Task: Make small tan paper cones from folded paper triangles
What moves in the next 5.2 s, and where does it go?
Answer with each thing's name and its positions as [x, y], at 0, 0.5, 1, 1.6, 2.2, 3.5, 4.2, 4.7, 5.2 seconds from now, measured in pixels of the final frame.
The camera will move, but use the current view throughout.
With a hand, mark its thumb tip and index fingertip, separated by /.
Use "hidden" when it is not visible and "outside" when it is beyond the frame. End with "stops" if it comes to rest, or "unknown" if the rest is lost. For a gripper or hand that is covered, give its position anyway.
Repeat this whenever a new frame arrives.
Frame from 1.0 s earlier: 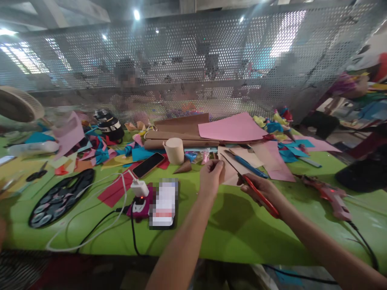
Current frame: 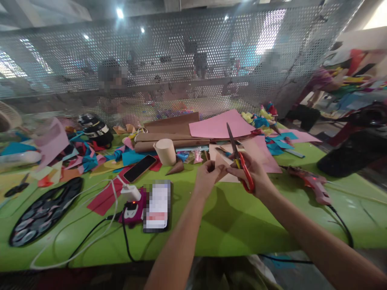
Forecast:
red and yellow scissors: [241, 160] [245, 171] [245, 177] [244, 178] [243, 177] hidden [284, 145] stops
small folded tan paper triangle: [221, 169] [216, 161] [215, 162] [215, 163] [214, 164] [218, 163] [231, 168] [235, 166] [235, 165]
left hand: [228, 163]/[221, 167] [216, 160]/[213, 164] [217, 161]/[214, 165] [217, 161]/[214, 164] [219, 161]/[214, 164] [218, 161]/[216, 163] [229, 171]/[232, 176] [230, 167]/[229, 170] [225, 164]/[221, 169]
right hand: [226, 169]/[230, 158] [237, 180]/[231, 173] [235, 183]/[230, 180] [234, 185]/[232, 184] [232, 185]/[233, 184] [250, 141]/[246, 136] [232, 162]/[233, 164] [236, 157]/[239, 162] [240, 154]/[244, 161]

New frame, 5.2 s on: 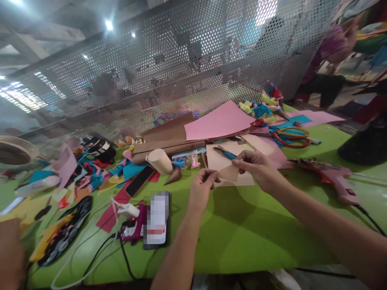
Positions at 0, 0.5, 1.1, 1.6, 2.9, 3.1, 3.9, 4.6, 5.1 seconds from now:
small folded tan paper triangle: [227, 173] [226, 173] [201, 173] [190, 177] stops
large tan paper sheet: [225, 163] [225, 163] [225, 163] [226, 166] [237, 205] [240, 216] [195, 181] [158, 163] [186, 179]
left hand: [218, 171]/[217, 175] [215, 169]/[214, 175] [201, 170]/[197, 164] [185, 174]/[179, 164] [250, 265]/[242, 219] [246, 280]/[244, 232] [181, 198]/[180, 190] [146, 201]/[142, 187] [166, 220]/[169, 201]
right hand: [230, 160]/[240, 165] [230, 161]/[240, 167] [227, 165]/[231, 171] [239, 179]/[234, 185] [289, 218]/[269, 203] [293, 234]/[278, 204] [249, 207]/[236, 185] [210, 241]/[203, 205] outside

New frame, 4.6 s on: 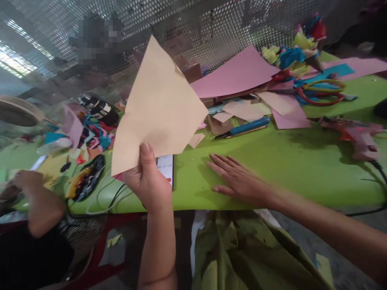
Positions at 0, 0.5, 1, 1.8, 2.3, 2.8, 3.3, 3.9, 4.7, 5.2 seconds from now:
large tan paper sheet: [158, 109] [189, 128] [235, 174] [229, 165] [227, 165] [228, 164] [226, 163] [226, 163] stops
left hand: [147, 142]/[143, 132] [169, 162]/[171, 145] [239, 197]/[254, 182] [219, 174]/[221, 161] [220, 173]/[227, 163] stops
right hand: [210, 188]/[204, 161] [222, 278]/[206, 265] [274, 180]/[257, 179] [268, 160]/[259, 156] [267, 161]/[260, 157] [280, 170]/[260, 160] [283, 175]/[261, 162] [281, 174]/[260, 163] [283, 175]/[262, 164] [282, 180]/[264, 166]

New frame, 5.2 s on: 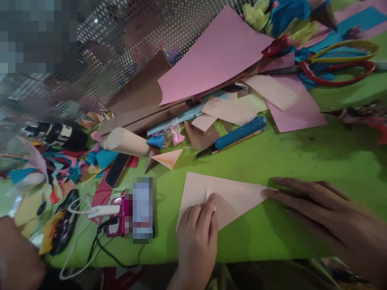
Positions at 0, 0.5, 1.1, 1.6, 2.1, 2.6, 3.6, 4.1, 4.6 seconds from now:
left hand: [209, 214]/[215, 196] [210, 212]/[214, 196] [252, 244]/[248, 206] [255, 244]/[244, 206] [248, 248]/[246, 208] [221, 262]/[216, 226] [200, 258]/[205, 233] [200, 251]/[199, 224] [236, 272]/[229, 232]
right hand: [292, 213]/[265, 194] [292, 211]/[265, 194] [288, 208]/[263, 193] [272, 236]/[245, 217] [283, 225]/[263, 201] [289, 228]/[260, 206] [253, 251]/[228, 227] [291, 240]/[270, 221] outside/[246, 286]

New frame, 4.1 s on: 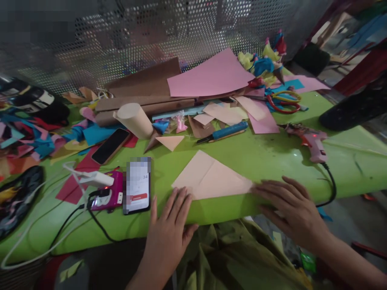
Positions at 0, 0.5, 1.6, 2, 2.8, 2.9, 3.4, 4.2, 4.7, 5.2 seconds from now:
large tan paper sheet: [210, 177] [208, 181] [225, 189] [229, 199] [221, 187] [221, 185] [220, 183] [218, 179] [219, 180] [226, 184]
left hand: [191, 219]/[194, 195] [222, 229]/[218, 198] [220, 224]/[221, 193] [211, 223]/[220, 199] [210, 210]/[217, 206] [208, 204]/[214, 203] [205, 198]/[207, 201] [236, 220]/[233, 193] [212, 220]/[221, 200] [219, 195]/[215, 165]
right hand: [259, 203]/[247, 188] [246, 242]/[229, 240] [256, 217]/[241, 187] [260, 210]/[245, 199] [256, 190]/[249, 193] [251, 185]/[249, 190] [244, 181]/[246, 183] [262, 195]/[246, 183] [261, 200]/[245, 189] [256, 188]/[253, 165]

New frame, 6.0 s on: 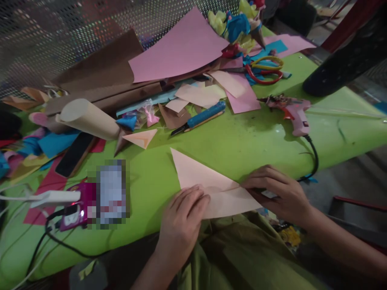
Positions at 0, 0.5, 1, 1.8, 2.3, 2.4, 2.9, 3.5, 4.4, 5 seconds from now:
large tan paper sheet: [213, 189] [211, 180] [207, 172] [194, 165] [194, 164] [194, 163] [195, 164] [195, 165] [198, 167] [200, 168]
blue utility knife: [202, 117] [202, 117] [198, 122] [256, 135] [263, 160] [262, 161] [255, 162] [256, 168] [242, 178] [236, 183]
left hand: [194, 206]/[209, 199] [191, 198]/[204, 188] [199, 187]/[203, 169] [217, 195]/[215, 171] [218, 196]/[216, 165] [218, 197]/[216, 166] [216, 198]/[217, 169] [218, 200]/[217, 169] [195, 182]/[207, 167] [195, 185]/[208, 166]
right hand: [249, 187]/[241, 189] [231, 140]/[218, 137] [205, 123]/[199, 119] [259, 142]/[249, 126] [273, 165]/[256, 153] [270, 165]/[253, 154] [268, 162]/[248, 155] [268, 170]/[248, 161] [256, 183]/[243, 169] [250, 189]/[236, 175]

